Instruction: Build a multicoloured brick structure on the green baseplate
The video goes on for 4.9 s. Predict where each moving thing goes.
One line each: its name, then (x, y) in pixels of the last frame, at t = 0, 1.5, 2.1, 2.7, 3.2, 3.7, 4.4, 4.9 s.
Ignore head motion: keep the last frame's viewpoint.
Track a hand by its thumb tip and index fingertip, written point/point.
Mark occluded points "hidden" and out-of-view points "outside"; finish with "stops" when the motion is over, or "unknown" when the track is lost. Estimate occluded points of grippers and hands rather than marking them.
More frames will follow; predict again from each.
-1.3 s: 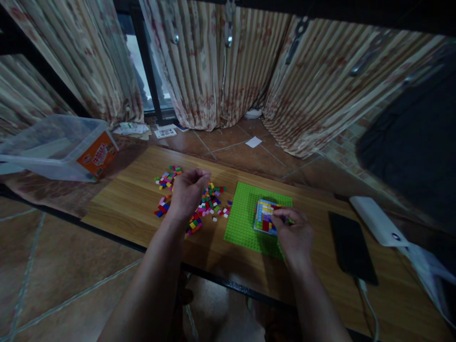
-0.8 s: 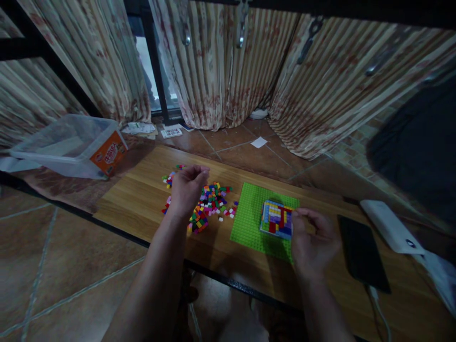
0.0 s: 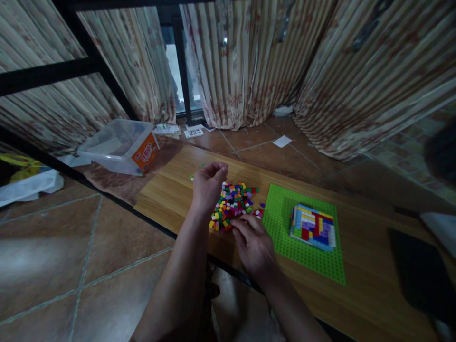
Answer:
magenta brick: hidden (238, 215) (240, 220) (244, 217) (259, 211) (253, 209) (265, 208) (305, 221)
left hand: (229, 170)/(229, 170) (215, 165)/(214, 167) (216, 165)/(215, 168) (229, 174)/(229, 177) (257, 208)/(259, 213) (252, 204)/(250, 213) (266, 200)/(260, 211) (299, 217)/(288, 228)
right hand: (237, 230)/(229, 223) (239, 217)/(238, 211) (247, 222)/(241, 214) (246, 218)/(245, 220) (257, 214)/(263, 200) (249, 217)/(257, 198) (264, 211)/(257, 206) (309, 227)/(300, 222)

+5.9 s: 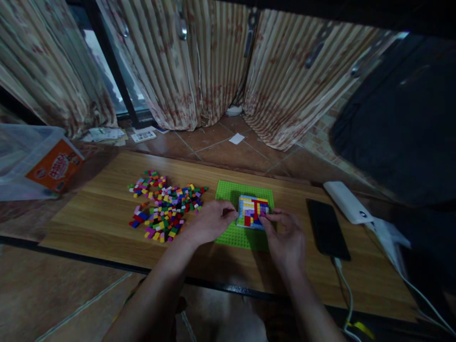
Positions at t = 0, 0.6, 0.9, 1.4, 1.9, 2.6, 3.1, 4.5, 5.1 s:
magenta brick: (262, 216) (256, 218) (255, 219) stops
small lime green brick: hidden hidden hidden hidden hidden hidden (199, 212) (193, 213) (239, 195)
left hand: (237, 214)/(237, 222) (233, 215)/(233, 221) (232, 215)/(232, 222) (230, 214)/(230, 221) (229, 211)/(229, 218) (173, 170)/(175, 176) (162, 169)/(165, 176) (161, 170)/(165, 177) (177, 177)/(178, 180)
right hand: (264, 217)/(265, 219) (260, 221)/(262, 225) (257, 222)/(262, 224) (264, 213)/(269, 210) (262, 213)/(267, 212) (215, 228)/(208, 221) (197, 215)/(201, 209) (195, 216)/(194, 216) (237, 198)/(243, 195)

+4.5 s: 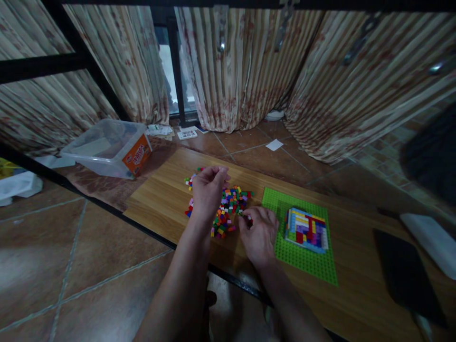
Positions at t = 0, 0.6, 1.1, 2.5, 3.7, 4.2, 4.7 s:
small lime green brick: (242, 214) (301, 206) (340, 224) (319, 223) hidden hidden hidden
left hand: (229, 168)/(229, 175) (240, 177)/(238, 180) (252, 186)/(251, 187) (255, 187)/(253, 193) (236, 192)/(241, 195) (243, 196)/(239, 197) (259, 198)/(259, 203)
right hand: (243, 217)/(241, 216) (300, 209)/(304, 207) (346, 219)/(345, 220) (323, 232)/(319, 221) (318, 226)/(323, 223) (318, 225)/(322, 221) (355, 223)/(351, 219)

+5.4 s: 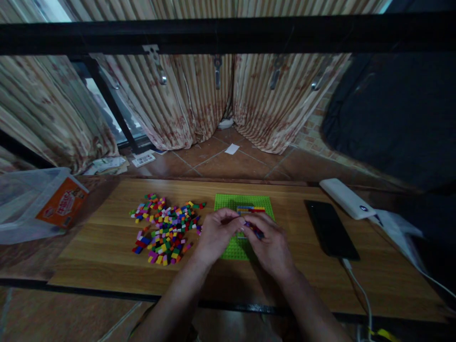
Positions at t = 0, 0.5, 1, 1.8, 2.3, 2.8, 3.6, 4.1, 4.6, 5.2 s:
small light purple brick: (243, 222) (246, 222) (262, 214) (260, 225) (260, 225) (260, 225) (260, 224) hidden hidden hidden
dark blue brick: hidden hidden hidden hidden (138, 250) (142, 239) (218, 220) (241, 224) hidden hidden
red brick: hidden hidden hidden hidden hidden hidden hidden (235, 226) (225, 230) (202, 234)
left hand: (245, 220)/(241, 222) (248, 215)/(247, 219) (233, 210)/(232, 211) (183, 203)/(187, 204) (139, 237)/(137, 241) (149, 244)/(147, 240) (221, 227)/(221, 216) (240, 230)/(243, 214) (226, 237)/(233, 220) (202, 242)/(210, 228)
right hand: (243, 225)/(239, 221) (249, 226)/(244, 220) (266, 215)/(265, 215) (262, 225)/(263, 224) unknown

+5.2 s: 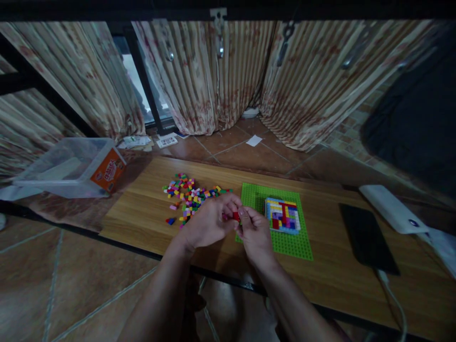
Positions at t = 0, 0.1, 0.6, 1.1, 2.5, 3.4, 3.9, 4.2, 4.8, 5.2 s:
red brick: (236, 217) (233, 215) hidden hidden (297, 223) (294, 224) (294, 225) (293, 225) stops
left hand: (235, 224)/(244, 212) (232, 222)/(242, 212) (220, 200)/(223, 188) (222, 201)/(226, 197) (279, 224)/(285, 219) (281, 225)/(286, 222) (280, 225)/(286, 224) (280, 226)/(287, 225) (276, 217)/(281, 217) (273, 214)/(276, 212)
right hand: (237, 205)/(233, 216) (235, 204)/(231, 214) (236, 205)/(231, 205) (236, 201)/(229, 195) (300, 228)/(298, 221) (298, 229)/(291, 219) (298, 231)/(294, 222) (296, 232)/(291, 220) (297, 217)/(300, 208) (293, 218)/(296, 207)

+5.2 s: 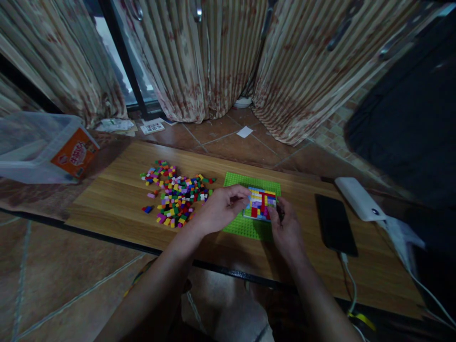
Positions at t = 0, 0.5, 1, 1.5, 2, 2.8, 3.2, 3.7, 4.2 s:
red brick: (268, 215) (269, 216) (269, 216) (269, 216) (269, 216) (269, 216) (269, 216) (269, 216) (280, 211)
small white brick: hidden (205, 214) (201, 214) (201, 222) (285, 217) (274, 220) hidden hidden hidden
left hand: (250, 203)/(254, 201) (195, 166)/(195, 161) (185, 165)/(185, 162) (183, 166)/(182, 163) (195, 168)/(193, 165) (201, 170)/(198, 165) (205, 170)/(202, 167) (238, 200)/(244, 185) (253, 210)/(259, 188)
right hand: (270, 208)/(274, 197) (280, 210)/(277, 201) (208, 217)/(204, 215) (208, 221)/(203, 221) (288, 217)/(285, 214) (273, 218)/(276, 210) (272, 218)/(274, 212) (281, 207)/(279, 210) (288, 205)/(279, 203)

